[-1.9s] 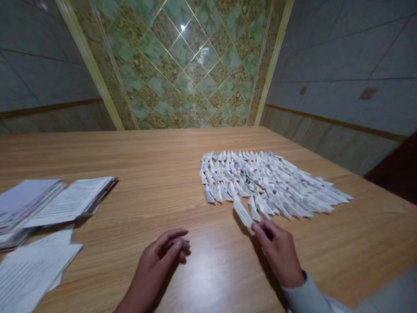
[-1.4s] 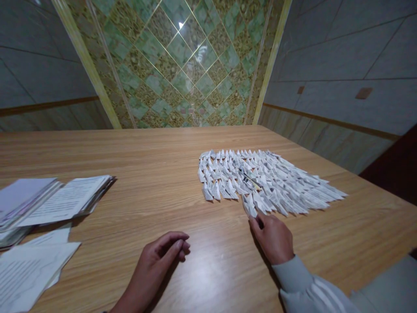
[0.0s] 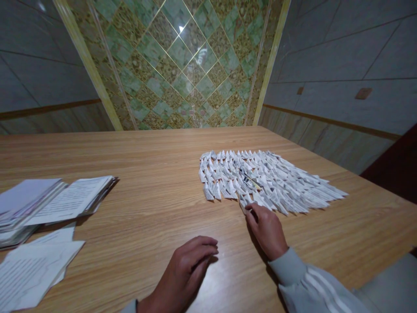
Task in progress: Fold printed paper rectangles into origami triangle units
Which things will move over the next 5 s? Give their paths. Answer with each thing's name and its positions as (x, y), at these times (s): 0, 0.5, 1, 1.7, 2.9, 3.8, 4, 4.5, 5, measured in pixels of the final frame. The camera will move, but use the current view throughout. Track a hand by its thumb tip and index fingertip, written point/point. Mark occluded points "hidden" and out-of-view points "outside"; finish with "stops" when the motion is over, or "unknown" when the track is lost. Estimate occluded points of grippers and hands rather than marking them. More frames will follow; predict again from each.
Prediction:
printed paper rectangle: (72, 198) (72, 198) (72, 198) (72, 198) (72, 198) (72, 198) (74, 195) (74, 196) (105, 201)
left hand: (212, 257)/(221, 258) (212, 256)/(222, 258) (212, 256)/(221, 258) (211, 254)/(221, 258) (107, 239)/(115, 230) (63, 213)/(69, 205) (64, 213)/(70, 205) (68, 206)/(69, 199) (113, 220)/(122, 213)
right hand: (250, 211)/(245, 210) (255, 213)/(252, 207) (251, 210)/(253, 211) (253, 208)/(255, 213) (249, 208)/(254, 209) (196, 240)/(194, 247) (196, 240)/(193, 248) (196, 240)/(193, 247) (195, 237)/(185, 217)

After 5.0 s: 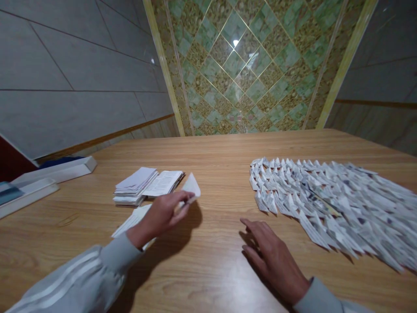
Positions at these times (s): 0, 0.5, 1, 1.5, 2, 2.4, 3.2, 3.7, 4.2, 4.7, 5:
printed paper rectangle: (190, 190) (249, 251) (243, 238) (247, 236) (247, 236) (246, 237) (246, 237) (247, 239) (248, 238) (244, 239) (245, 244)
left hand: (187, 206)/(191, 202) (247, 285)/(251, 264) (234, 252)/(236, 223) (235, 251)/(242, 243) (232, 256)/(245, 254) (233, 255)/(246, 253) (238, 275)/(253, 257) (233, 270)/(243, 262) (239, 251)/(239, 258) (237, 248)/(247, 246) (239, 258)/(248, 261)
right hand: (248, 244)/(239, 221) (264, 263)/(256, 266) (256, 242)/(265, 255) (263, 241)/(269, 246) (262, 240)/(268, 245) (264, 239)/(268, 244) (261, 261)/(248, 246) (273, 288)/(258, 253) (257, 258)/(257, 254) (250, 246)/(245, 249) (256, 249)/(255, 256)

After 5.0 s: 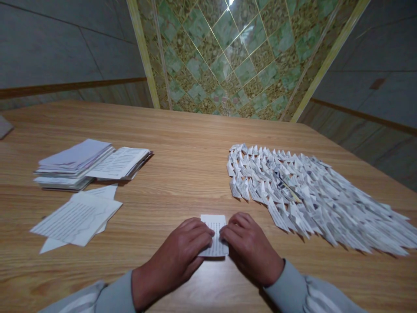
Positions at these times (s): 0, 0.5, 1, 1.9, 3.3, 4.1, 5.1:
printed paper rectangle: (214, 236) (213, 228) (212, 225) (213, 230) stops
left hand: (206, 248)/(215, 250) (208, 237)/(207, 237) (203, 228)/(207, 210) (201, 229)/(208, 210) (202, 229)/(209, 209) (202, 230)/(208, 211) (210, 237)/(216, 213)
right hand: (224, 236)/(222, 243) (222, 233)/(224, 242) (224, 225)/(221, 204) (224, 239)/(215, 217) (218, 247)/(215, 245) (214, 262)/(210, 247) (231, 232)/(229, 233)

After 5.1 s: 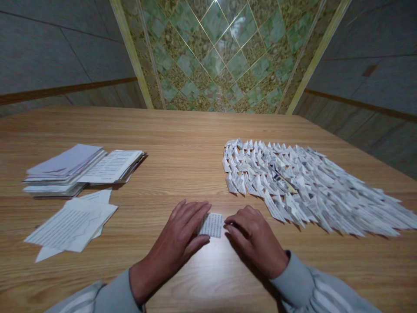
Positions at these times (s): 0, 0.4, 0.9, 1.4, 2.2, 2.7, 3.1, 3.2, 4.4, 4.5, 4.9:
printed paper rectangle: (210, 225) (211, 241) (213, 248) (212, 238) (207, 227) (209, 225) (208, 224) (208, 224) (210, 223) stops
left hand: (207, 233)/(212, 209) (213, 250)/(217, 220) (210, 246)/(210, 257) (214, 251)/(210, 263) (197, 230)/(204, 234) (205, 243)/(201, 246) (201, 236)/(196, 240) (201, 234)/(196, 237) (207, 238)/(208, 238) (209, 241)/(210, 240) (206, 233)/(208, 234)
right hand: (228, 226)/(226, 228) (228, 232)/(216, 214) (219, 241)/(218, 236) (218, 238)/(220, 234) (212, 250)/(209, 233) (213, 246)/(214, 241) (212, 237)/(216, 239) (212, 236)/(216, 238) (217, 235)/(217, 235) (216, 234)/(216, 234) (211, 238)/(214, 235)

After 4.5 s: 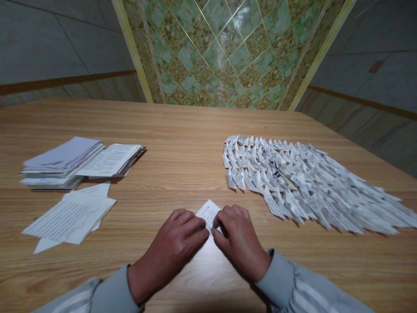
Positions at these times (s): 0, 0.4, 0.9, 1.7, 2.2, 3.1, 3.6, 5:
printed paper rectangle: (209, 217) (210, 216) (209, 218) (211, 222) (213, 226) (210, 226) (209, 225) (209, 222)
left hand: (207, 235)/(209, 235) (205, 228)/(206, 228) (208, 230)/(209, 231) (210, 232)/(209, 237) (207, 241)/(214, 239) (200, 256)/(212, 249) (207, 262)/(220, 242) (205, 259)/(216, 239)
right hand: (215, 229)/(215, 229) (210, 232)/(213, 230) (211, 228)/(214, 236) (213, 232)/(215, 239) (221, 241)/(217, 238) (218, 222)/(221, 224) (218, 223)/(221, 224) (226, 221)/(220, 218)

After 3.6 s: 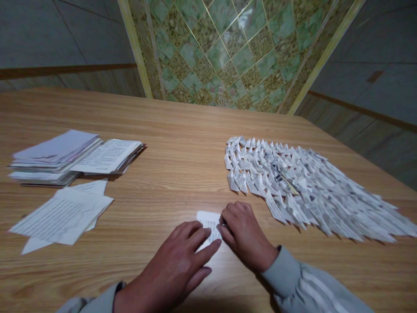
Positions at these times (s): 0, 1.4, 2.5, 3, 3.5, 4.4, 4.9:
left hand: (207, 266)/(221, 246) (205, 263)/(217, 243) (206, 244)/(217, 240) (202, 223)/(207, 212) (208, 228)/(212, 218) (211, 231)/(217, 219) (207, 223)/(208, 226)
right hand: (219, 225)/(222, 227) (228, 224)/(221, 221) (221, 228)/(217, 224) (218, 231)/(218, 223) (222, 229)/(225, 218) (221, 235)/(220, 225) (216, 233)/(220, 237)

